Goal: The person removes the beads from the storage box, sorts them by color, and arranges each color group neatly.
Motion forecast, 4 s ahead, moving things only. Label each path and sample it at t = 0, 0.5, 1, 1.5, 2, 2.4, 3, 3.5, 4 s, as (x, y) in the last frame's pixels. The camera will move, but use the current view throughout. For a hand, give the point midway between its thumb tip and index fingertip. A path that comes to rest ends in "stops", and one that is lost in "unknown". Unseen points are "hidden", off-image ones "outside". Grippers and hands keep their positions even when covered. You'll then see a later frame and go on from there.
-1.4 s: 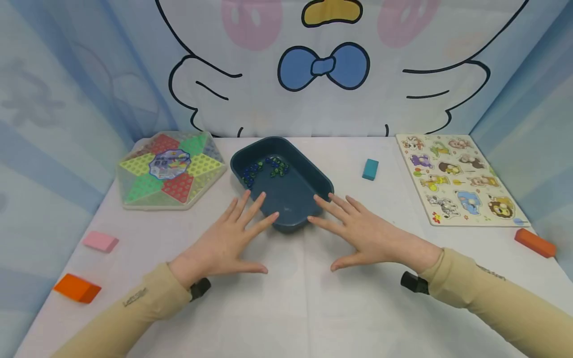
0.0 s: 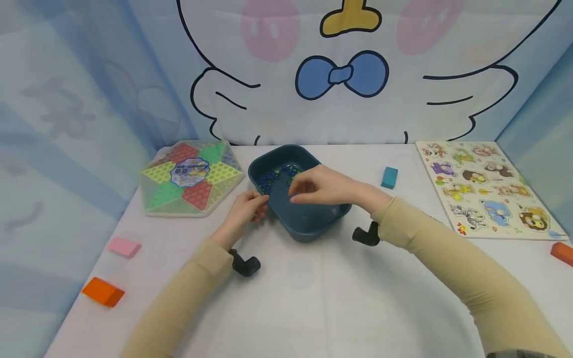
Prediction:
green glass bead: hidden hidden hidden hidden hidden (276, 171) (267, 192) (274, 232) (279, 265)
right hand: (292, 200) (277, 173) (287, 179) (289, 181) (285, 180) (278, 172) (269, 195) (275, 236) (280, 266)

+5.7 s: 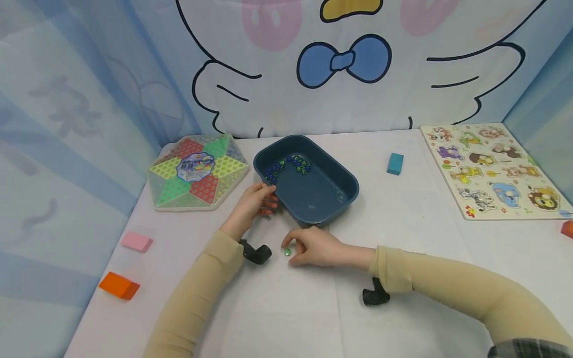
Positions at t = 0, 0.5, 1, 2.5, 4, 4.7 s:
green glass bead: hidden hidden hidden hidden (288, 202) (302, 243)
right hand: (288, 255) (286, 262) (276, 167) (275, 172) (289, 204) (303, 243)

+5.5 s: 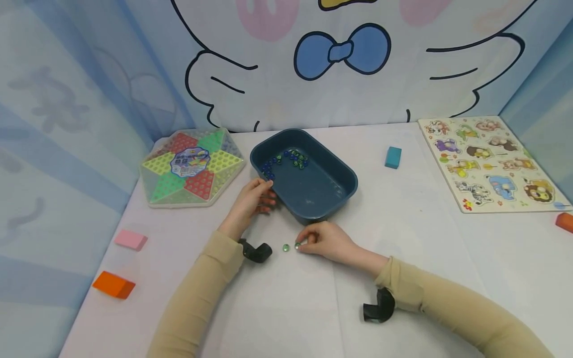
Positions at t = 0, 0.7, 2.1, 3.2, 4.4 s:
right hand: (300, 245) (300, 246) (287, 157) (282, 162) (321, 220)

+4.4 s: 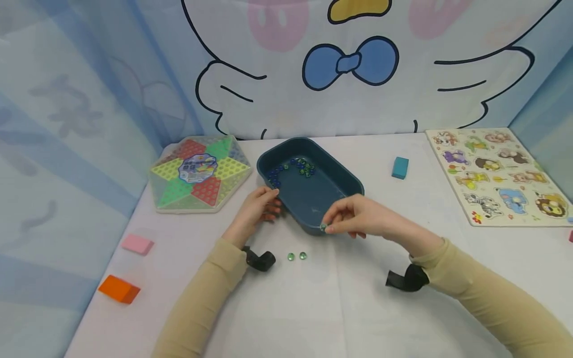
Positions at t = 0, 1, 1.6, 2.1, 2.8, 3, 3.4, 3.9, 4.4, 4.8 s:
green glass bead: (323, 227) (314, 255) stops
right hand: (327, 229) (316, 256) (317, 256) (325, 244) (297, 164) (299, 169) (301, 169) (300, 168) (297, 163) (302, 161)

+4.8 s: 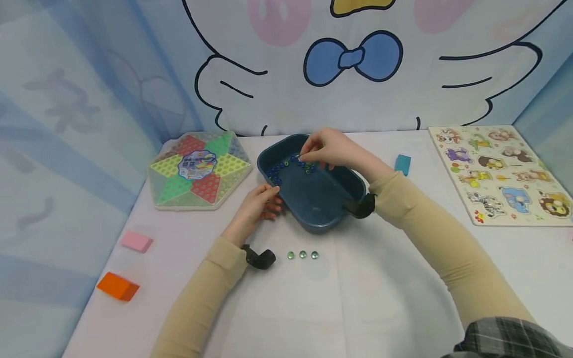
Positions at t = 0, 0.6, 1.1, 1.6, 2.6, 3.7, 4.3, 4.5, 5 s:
green glass bead: (300, 158) (338, 202) (328, 248) (323, 252) stops
right hand: (303, 159) (342, 203) (332, 248) (325, 252) (326, 253) (302, 161) (308, 169) (307, 170) (302, 167)

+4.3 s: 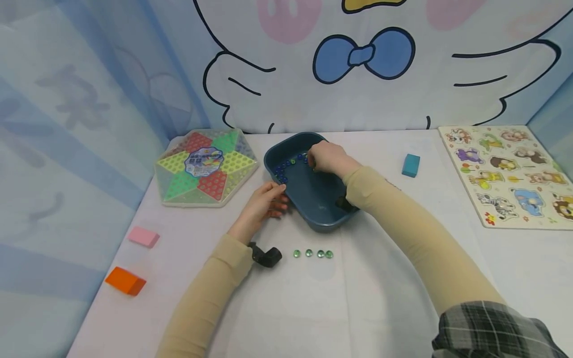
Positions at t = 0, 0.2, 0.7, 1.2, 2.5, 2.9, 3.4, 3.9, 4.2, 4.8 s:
green glass bead: hidden hidden hidden (304, 156) (355, 218) (346, 246) (338, 253) stops
right hand: (314, 168) (314, 169) (309, 166) (306, 157) (357, 220) (349, 248) (342, 251) (340, 253) (340, 254) (349, 237)

